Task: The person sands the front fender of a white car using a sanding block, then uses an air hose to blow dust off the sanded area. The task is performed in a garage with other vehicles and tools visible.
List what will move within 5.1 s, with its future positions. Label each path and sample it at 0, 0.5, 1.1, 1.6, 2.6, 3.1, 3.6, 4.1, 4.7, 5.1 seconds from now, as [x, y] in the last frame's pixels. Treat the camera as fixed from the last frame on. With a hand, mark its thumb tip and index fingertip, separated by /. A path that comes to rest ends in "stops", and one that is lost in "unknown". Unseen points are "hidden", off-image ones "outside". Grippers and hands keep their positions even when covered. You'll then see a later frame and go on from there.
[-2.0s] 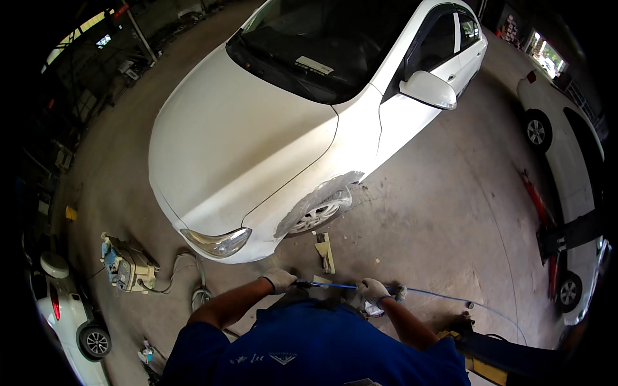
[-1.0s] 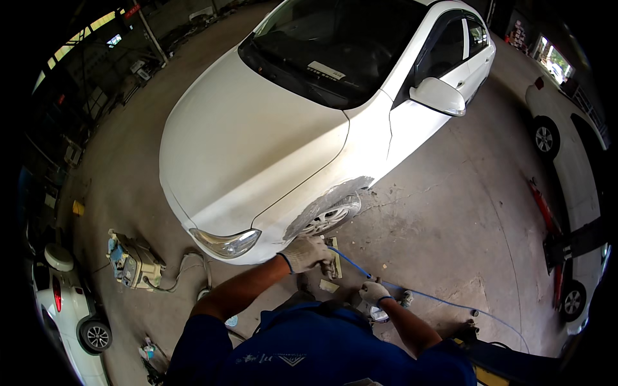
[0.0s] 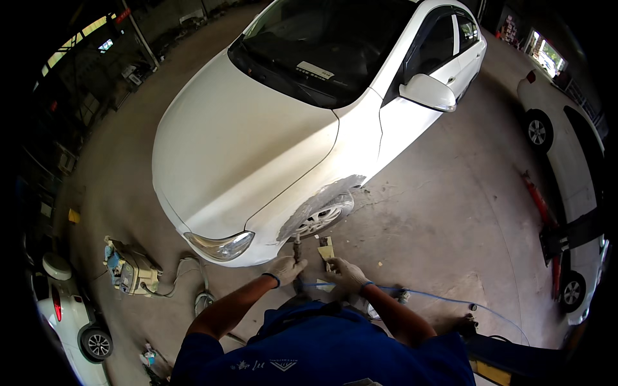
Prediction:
blue air hose with nozzle: [323, 285] [377, 287] [380, 272] [379, 270] [343, 296] [343, 291] [344, 290] [344, 288] [341, 295] [336, 294]
left hand: [301, 267]/[295, 270] [288, 292]/[287, 283] [282, 260]/[275, 269] [273, 241]/[275, 249] [326, 281]/[323, 282] [314, 295]/[309, 292] [313, 293]/[306, 291] [305, 293]/[300, 290] [239, 332]/[235, 336] [248, 301]/[243, 307]
right hand: [328, 274]/[330, 266] [326, 276]/[329, 271] [339, 283]/[340, 278] [340, 285]/[342, 279] [343, 247]/[341, 245] [364, 281]/[367, 281] [361, 297]/[357, 293] [356, 289]/[358, 289] [372, 310]/[377, 309] [362, 289]/[367, 286]

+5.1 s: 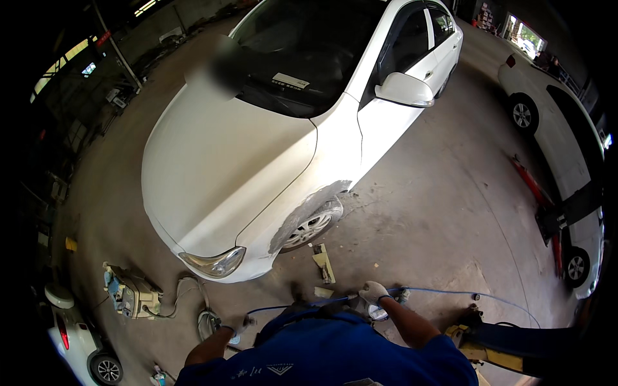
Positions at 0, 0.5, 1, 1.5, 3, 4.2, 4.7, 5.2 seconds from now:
blue air hose with nozzle: [333, 300] [377, 295] [362, 292] [349, 279] [357, 293] [365, 297] [365, 284] [390, 276]
left hand: [247, 314]/[243, 320] [314, 295]/[314, 284] [240, 323]/[236, 325] [311, 283]/[310, 277] [281, 309]/[279, 308] [277, 303]/[274, 303] [277, 306]/[275, 306] [308, 294]/[307, 293]
right hand: [359, 292]/[363, 289] [303, 286]/[303, 278] [391, 341]/[389, 338] [355, 250]/[354, 253] [339, 252]/[337, 256] [349, 266]/[347, 270] [350, 240]/[348, 243] [344, 248]/[341, 252]

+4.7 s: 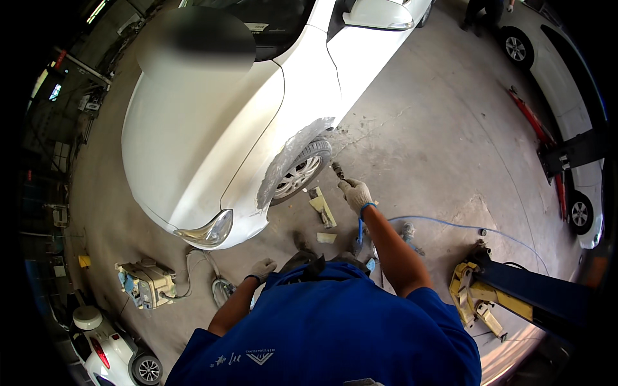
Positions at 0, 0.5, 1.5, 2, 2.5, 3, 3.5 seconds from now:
blue air hose with nozzle: [361, 230] [387, 220] [384, 179] [415, 140] [423, 144] [421, 152] [421, 149]
left hand: [276, 265]/[274, 264] [301, 248]/[301, 246] [271, 138]/[267, 125] [265, 73]/[262, 66] stops
right hand: [338, 183]/[336, 186] [330, 194]/[328, 198] [338, 148]/[336, 150] [343, 150]/[345, 140] [353, 159]/[363, 175] [362, 172]/[369, 185] [371, 167]/[376, 180]

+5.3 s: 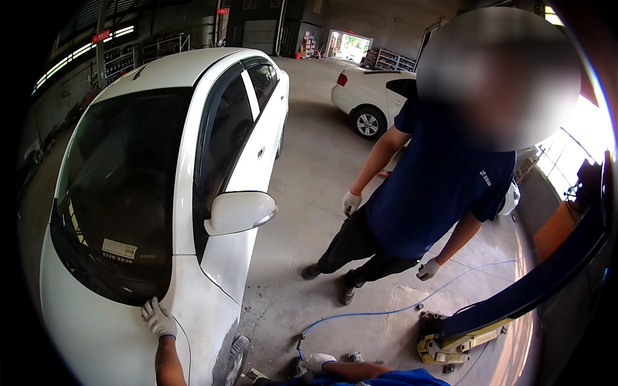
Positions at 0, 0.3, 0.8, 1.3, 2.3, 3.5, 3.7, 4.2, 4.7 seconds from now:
blue air hose with nozzle: [323, 320] [327, 319] [329, 319] [335, 318] [336, 318] [334, 318] [332, 319] [336, 319] [337, 317]

